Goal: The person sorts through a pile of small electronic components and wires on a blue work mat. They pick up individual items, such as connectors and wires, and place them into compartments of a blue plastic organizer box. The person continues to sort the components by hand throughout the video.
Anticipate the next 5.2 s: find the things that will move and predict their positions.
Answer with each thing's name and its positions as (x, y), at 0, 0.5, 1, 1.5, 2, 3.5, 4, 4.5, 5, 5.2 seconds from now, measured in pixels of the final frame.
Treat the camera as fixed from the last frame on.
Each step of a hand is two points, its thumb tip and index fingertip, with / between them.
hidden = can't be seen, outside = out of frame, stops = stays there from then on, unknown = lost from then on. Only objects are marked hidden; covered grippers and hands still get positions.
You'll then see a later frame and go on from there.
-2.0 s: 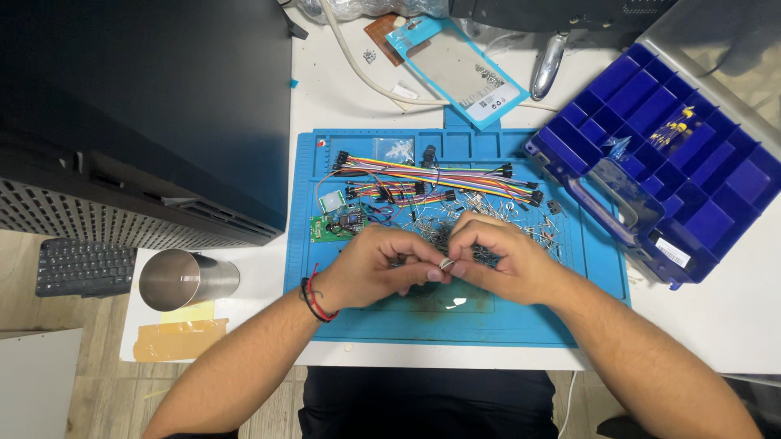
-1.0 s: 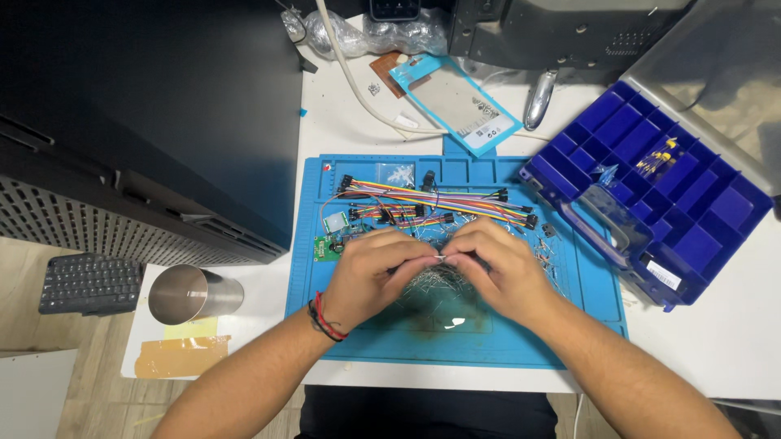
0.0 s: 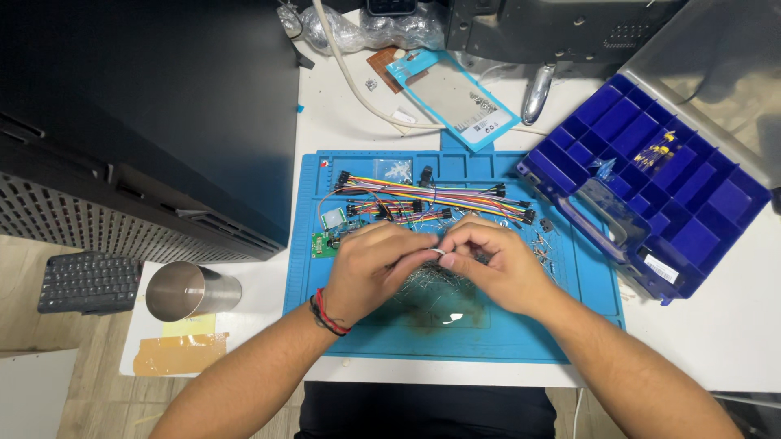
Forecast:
white wire: (438, 252) (445, 261) (589, 149) (577, 154) stops
gray wire: hidden hidden hidden hidden hidden (513, 208) (518, 208) (448, 236) (444, 257) (467, 262)
left hand: (430, 249)/(441, 240) (431, 259)/(443, 256) (430, 256)/(434, 243) (433, 262)/(427, 250) (365, 226)/(386, 210) (409, 287)/(427, 235) (431, 310)/(439, 306) (358, 220)/(371, 204) (407, 236)/(422, 225) (424, 262)/(445, 259)
right hand: (442, 257)/(440, 254) (447, 264)/(447, 266) (598, 158)/(598, 150) (598, 143)/(585, 130) (546, 172)/(533, 162) (516, 177)/(512, 172) (531, 172)/(535, 176) (459, 236)/(463, 244) (461, 291)/(462, 308) (492, 264)/(490, 282)

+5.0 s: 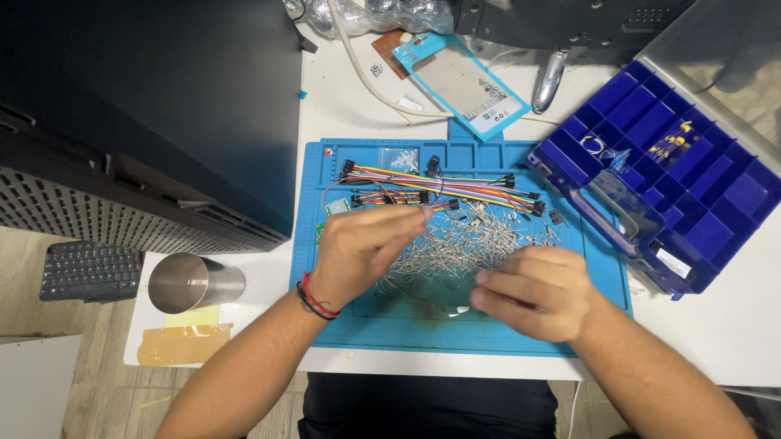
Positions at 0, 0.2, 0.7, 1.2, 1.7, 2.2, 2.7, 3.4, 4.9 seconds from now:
gray wire: (454, 250) (477, 256) (443, 242) (452, 250) (449, 245) (450, 265) (449, 248) stops
left hand: (416, 229)/(432, 217) (433, 255)/(455, 252) (420, 250)/(430, 242) (439, 257)/(458, 245) (440, 248)/(454, 246) (446, 275)/(451, 265) (439, 247)/(452, 240) (436, 243)/(448, 237) (437, 245)/(446, 238)
right hand: (471, 285)/(473, 302) (503, 258)/(501, 276) (455, 235)/(457, 238) (467, 250)/(456, 252) (454, 237)/(448, 238) (452, 257)/(448, 255) (452, 250)/(452, 248) (451, 260)/(457, 230) (455, 253)/(462, 247)

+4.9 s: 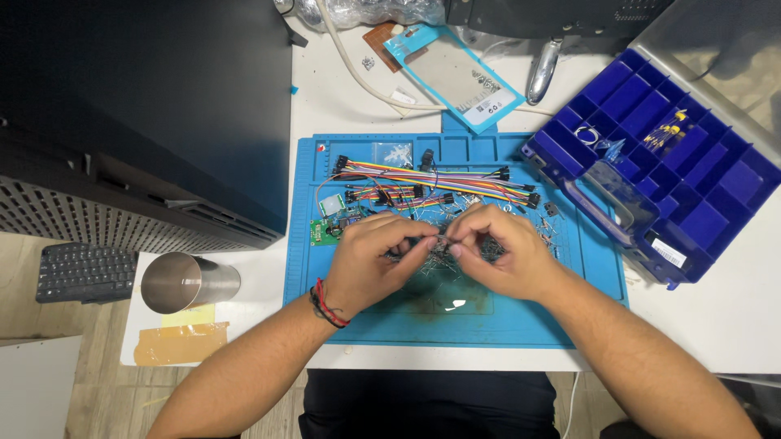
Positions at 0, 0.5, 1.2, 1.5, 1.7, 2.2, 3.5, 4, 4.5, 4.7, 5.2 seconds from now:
gray wire: (443, 240) (505, 176) (594, 123) (593, 130) (590, 130) stops
black wire: hidden hidden hidden hidden hidden hidden (367, 228) (370, 212) (378, 210) (408, 218) (449, 214)
left hand: (430, 240)/(439, 232) (428, 234)/(431, 208) (390, 231)/(421, 218) (386, 234)/(420, 228) (380, 231)/(415, 224) (380, 229)/(412, 224) (357, 212)/(352, 217) (364, 204)/(362, 207) (373, 196)/(379, 192) (398, 208)/(404, 200) (420, 236)/(424, 220)
right hand: (449, 248)/(456, 241) (505, 184)/(505, 171) (605, 128)/(600, 123) (625, 149)/(606, 108) (619, 165)/(609, 98) (606, 152)/(601, 104) (556, 149)/(584, 132) (523, 170)/(535, 146) (477, 202)/(480, 186) (449, 234)/(453, 206) (479, 198)/(472, 198)

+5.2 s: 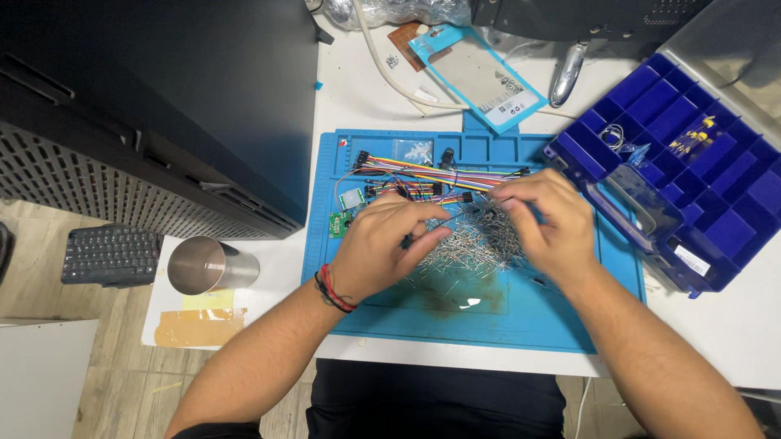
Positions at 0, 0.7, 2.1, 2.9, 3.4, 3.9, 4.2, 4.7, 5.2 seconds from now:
black wire: (470, 210) (462, 214) (459, 227) (463, 246) (465, 256) (464, 272) (467, 256) (461, 231) (460, 231)
left hand: (440, 230)/(446, 214) (415, 227)/(434, 221) (444, 229)/(461, 214) (459, 255)/(468, 241) (462, 271)/(470, 260) (458, 287)/(462, 276) (458, 262)/(463, 245) (454, 236)/(462, 231) (452, 230)/(462, 207)
right hand: (500, 195)/(493, 195) (489, 198)/(483, 195) (469, 252)/(465, 238) (472, 235)/(460, 236) (472, 253)/(468, 240) (469, 275)/(474, 266) (471, 265)/(478, 255) (465, 227)/(461, 224) (469, 240)/(469, 227)

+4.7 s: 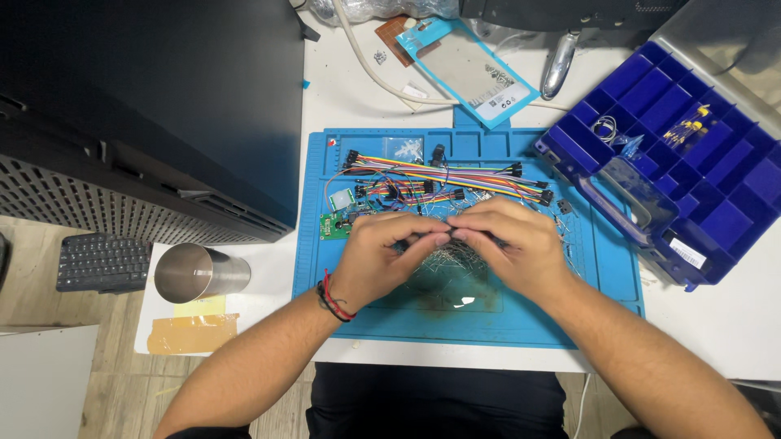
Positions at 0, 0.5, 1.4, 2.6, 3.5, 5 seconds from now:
black wire: (450, 230) (449, 231) (449, 235) (451, 237) (602, 124) hidden
left hand: (443, 236)/(450, 230) (440, 230)/(450, 206) (439, 232)/(448, 226) (445, 232)/(454, 227) (442, 232)/(450, 226) (395, 198)/(397, 193)
right hand: (454, 226)/(449, 223) (460, 239)/(459, 226) (457, 242)/(456, 242) (453, 234)/(453, 230) (612, 123)/(618, 119) (491, 193)/(492, 185)

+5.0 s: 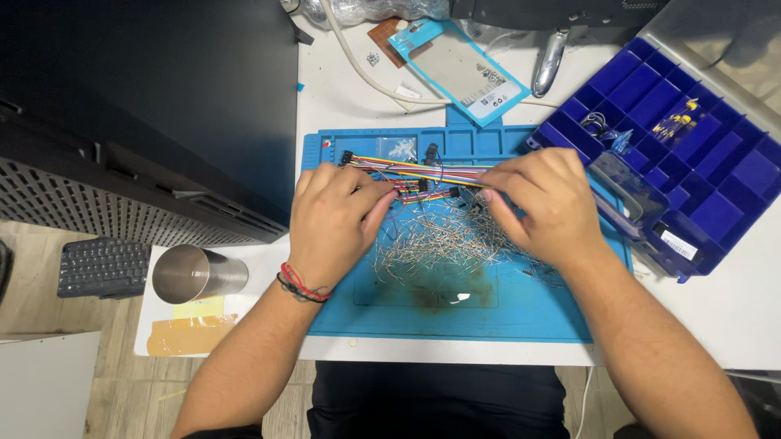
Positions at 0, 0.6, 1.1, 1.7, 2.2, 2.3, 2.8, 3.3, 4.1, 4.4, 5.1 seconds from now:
purple wire: (403, 196) (448, 221) (450, 216) (450, 206) (455, 227) (447, 229) (446, 226) (450, 230) (450, 234) (494, 198) (591, 124)
left hand: (389, 196)/(391, 191) (443, 226)/(450, 223) (438, 222)/(443, 217) (432, 220)/(439, 217) (448, 247)/(461, 235) (444, 244)/(455, 230) (431, 228)/(445, 224) (449, 242)/(455, 229) (445, 243)/(458, 239) (444, 243)/(448, 223) (432, 232)/(434, 220)
right hand: (483, 188)/(484, 181) (443, 220)/(439, 204) (455, 206)/(454, 205) (472, 186)/(475, 188) (455, 207)/(457, 207) (447, 222)/(450, 219) (460, 221)/(455, 225) (443, 229)/(468, 227) (451, 239)/(446, 243) (506, 193)/(497, 195) (602, 116)/(600, 124)

